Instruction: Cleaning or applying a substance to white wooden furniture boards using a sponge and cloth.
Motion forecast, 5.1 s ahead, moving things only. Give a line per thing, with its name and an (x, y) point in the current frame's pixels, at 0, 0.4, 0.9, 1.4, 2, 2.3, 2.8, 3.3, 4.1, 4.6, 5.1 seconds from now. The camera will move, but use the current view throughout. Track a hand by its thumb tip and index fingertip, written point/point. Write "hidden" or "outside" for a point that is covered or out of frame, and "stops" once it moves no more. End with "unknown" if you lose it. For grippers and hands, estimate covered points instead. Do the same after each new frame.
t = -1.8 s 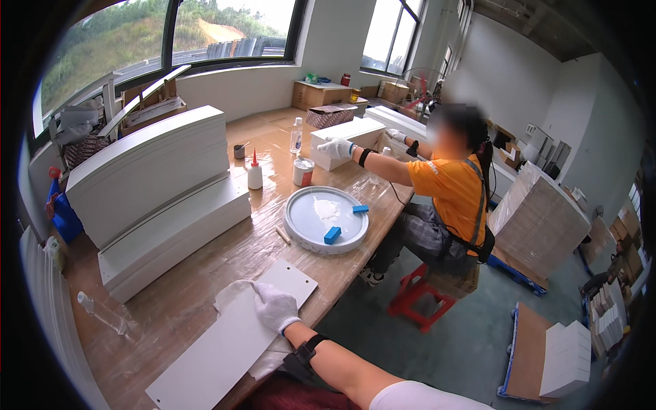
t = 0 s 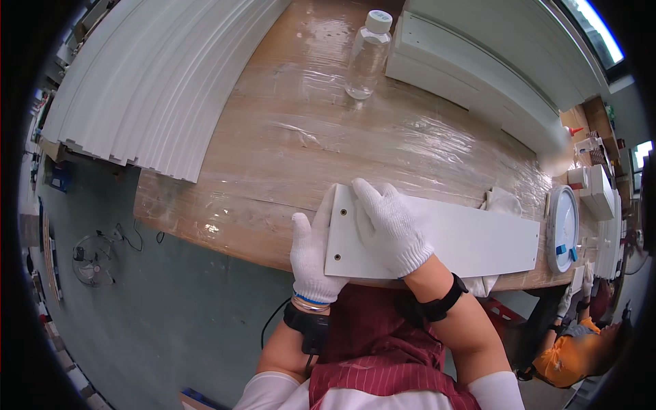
white wooden board: (451, 240) (450, 235) (443, 230) (445, 230) (437, 233) (438, 237) (460, 240) (438, 235) (432, 210) (504, 233) (485, 230)
thin metal blade: hidden hidden hidden (355, 220) (392, 208) (409, 202) (432, 194) (544, 268) (540, 247) (542, 246) (536, 242)
left hand: (288, 215)/(336, 187) (292, 215)/(348, 188) (290, 215)/(348, 187) (283, 214)/(347, 183) (281, 215)/(348, 184) (281, 217)/(347, 186) (322, 252)/(325, 198) (296, 240)/(299, 193) (363, 202)/(363, 171) (499, 255)/(510, 218) (469, 242)/(481, 207)
right hand: (367, 211)/(366, 183) (367, 223)/(356, 197) (362, 247)/(349, 228) (368, 251)/(357, 232) (365, 280)/(345, 265) (351, 279)/(333, 264) (428, 221)/(436, 201) (539, 267)/(542, 265) (536, 254)/(541, 250) (536, 253)/(542, 249) (524, 251)/(528, 245)

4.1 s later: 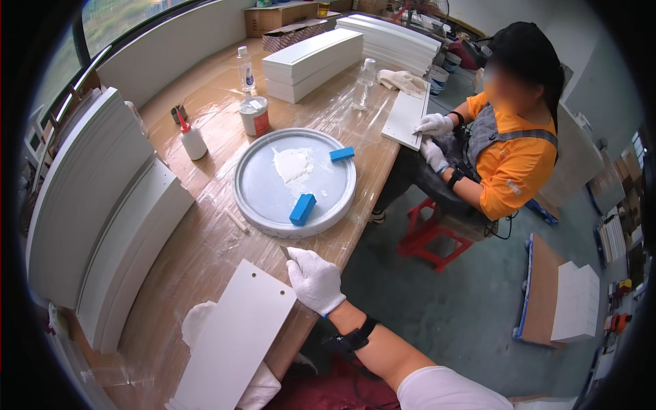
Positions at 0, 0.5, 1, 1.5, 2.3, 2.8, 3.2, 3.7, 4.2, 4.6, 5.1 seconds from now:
white wooden board: (231, 338) (240, 316) (244, 320) (229, 343) (193, 409) outside outside (218, 385) (215, 389) (203, 401) (191, 409)
thin metal blade: (284, 251) (281, 252) (276, 257) (272, 262) outside outside outside outside (253, 323) (223, 387) outside
left hand: (193, 409)/(173, 400) (266, 326)/(229, 298) (241, 352)/(211, 328) (223, 328)/(208, 323) outside outside outside outside outside outside outside
right hand: (291, 261)/(290, 249) (286, 265)/(285, 252) (283, 278)/(278, 268) (283, 270)/(280, 262) outside outside outside outside (262, 329)/(259, 318) outside outside

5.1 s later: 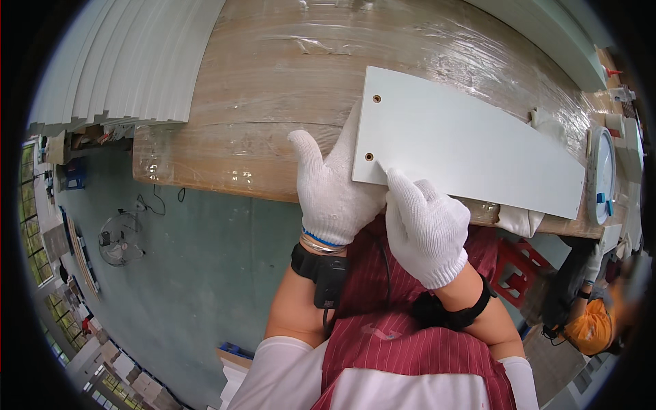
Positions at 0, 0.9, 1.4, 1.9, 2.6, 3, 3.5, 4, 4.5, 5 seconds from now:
white wooden board: (482, 149) (459, 175) (438, 166) (424, 166) (433, 173) (437, 173) (437, 173) (431, 166) (427, 167) (449, 175)
thin metal blade: (381, 167) (571, 166) (578, 188) stops
blue sponge block: (600, 198) (600, 198) (600, 198) (602, 199) (608, 188) (590, 175) (585, 167) (582, 235) (577, 230) (586, 236)
left hand: (281, 137)/(375, 107) (307, 182)/(300, 135) (265, 153)/(275, 131) (250, 148)/(268, 139) (261, 147)/(271, 133) (271, 150)/(277, 128) (268, 148)/(275, 129) (262, 145)/(272, 130) (258, 146)/(265, 129) (262, 153)/(275, 137)
right hand: (390, 209)/(380, 186) (569, 176)/(572, 169) (590, 197)/(595, 194) (599, 195)/(608, 196) (607, 188)/(614, 185) (588, 179)/(596, 167) (584, 171)/(591, 161) (575, 237)/(587, 228) (571, 231)/(585, 228) (584, 237)/(594, 234)

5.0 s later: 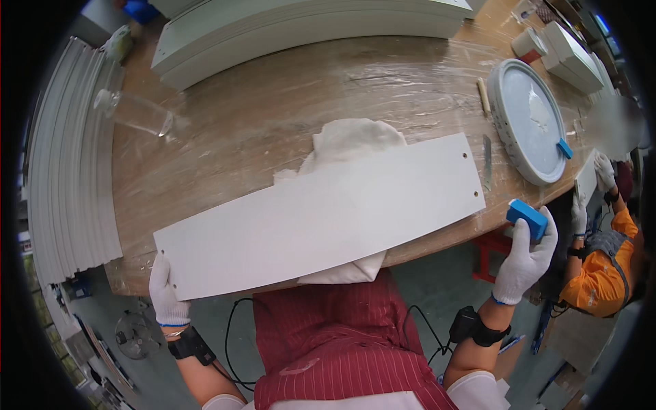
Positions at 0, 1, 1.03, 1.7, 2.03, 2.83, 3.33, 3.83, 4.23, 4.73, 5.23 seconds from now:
white wooden board: (333, 215) (192, 299) (191, 298) (211, 284) (198, 285) (220, 283) (221, 280) (221, 280) (291, 243) (322, 227) (324, 219)
blue sponge block: (527, 218) (155, 352) (147, 343) (122, 248) (250, 380) (196, 330) (131, 324) (114, 268) (192, 222) (501, 131) (498, 217)
left hand: (162, 259)/(172, 242) (140, 293)/(184, 261) (141, 293)/(185, 262) (182, 299)/(200, 261) (170, 321)/(157, 283) (192, 305)/(179, 268) (190, 306)/(188, 270) (170, 307)/(179, 268) (176, 290)/(172, 260) (174, 283)/(170, 257) (168, 274)/(170, 252)
right hand: (522, 221)/(541, 208) (198, 352)/(157, 334) (188, 339)/(148, 321) (156, 235)/(127, 210) (332, 355)/(540, 299) (245, 335)/(220, 284) (170, 321)/(141, 304) (149, 262)/(131, 233) (223, 224)/(220, 190) (492, 133)/(503, 116) (492, 216)/(501, 197)

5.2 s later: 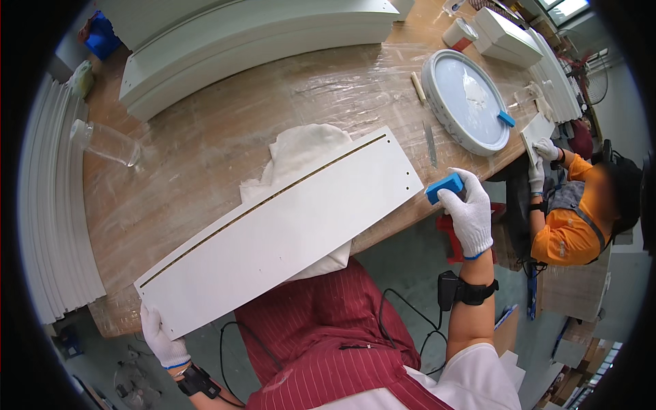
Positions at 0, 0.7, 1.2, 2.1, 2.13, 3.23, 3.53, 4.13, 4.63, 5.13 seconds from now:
white wooden board: (287, 231) (285, 229) (265, 238) (292, 242) (292, 242) (248, 237) (249, 247) (243, 245) (100, 209) hidden
blue sponge block: (445, 188) (297, 287) (183, 273) (422, 130) (447, 125) (485, 134) stops
white cloth: (302, 150) (302, 150) (302, 150) (302, 150) (302, 150) (368, 235) (245, 207) (259, 230) (316, 196) (307, 202)
left hand: (151, 310)/(149, 289) (151, 305)/(156, 287) (166, 306)/(166, 284) (165, 309)/(164, 293) (167, 310)/(164, 294) (163, 330)/(163, 309) (160, 335)/(176, 301) (172, 327)/(179, 301) (112, 408)/(95, 383) unknown
right hand: (441, 190)/(447, 172) (306, 288)/(303, 269) (209, 273)/(183, 250) (407, 135)/(426, 115) (437, 130)/(455, 114) (391, 204)/(382, 167) (240, 210)/(231, 182) (296, 237)/(282, 227) (338, 173)/(336, 161) (328, 185)/(328, 170)

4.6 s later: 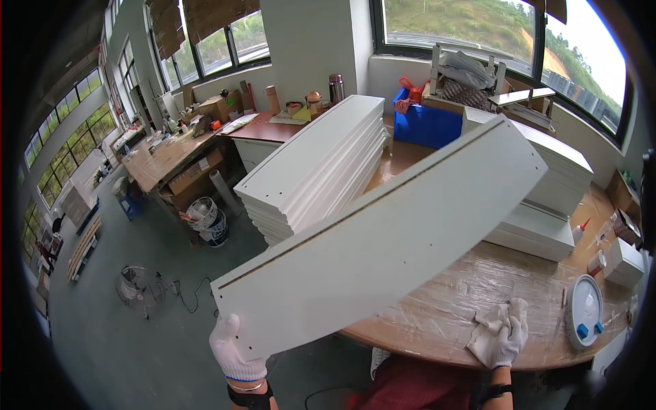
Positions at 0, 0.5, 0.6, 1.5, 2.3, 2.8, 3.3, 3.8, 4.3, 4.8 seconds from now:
white wooden board: (395, 241) (300, 144) (305, 142) (322, 129) (315, 136) (311, 130) stops
thin metal blade: (557, 327) (557, 327) hidden hidden hidden hidden (557, 325) (548, 340) (552, 338) (552, 336)
white wooden board: (538, 223) (538, 223) (538, 223) (538, 223) (538, 223) (538, 223) (538, 223) (572, 222) stops
left hand: (236, 316)/(243, 289) (228, 201)/(234, 192) (237, 191)/(236, 184) (248, 171)/(236, 170) (243, 178)/(241, 178) (336, 212)/(322, 178) (459, 205)/(451, 184) (451, 214)/(441, 206) (450, 214)/(443, 208) (452, 222)/(452, 209)
right hand: (510, 326)/(513, 319) (502, 330)/(507, 322) (502, 330)/(507, 321) (486, 295)/(498, 269) (288, 237)/(292, 193) (385, 286)/(384, 258) (552, 333)/(556, 335) (542, 351)/(545, 351) (546, 348)/(549, 348) (546, 347)/(548, 347)

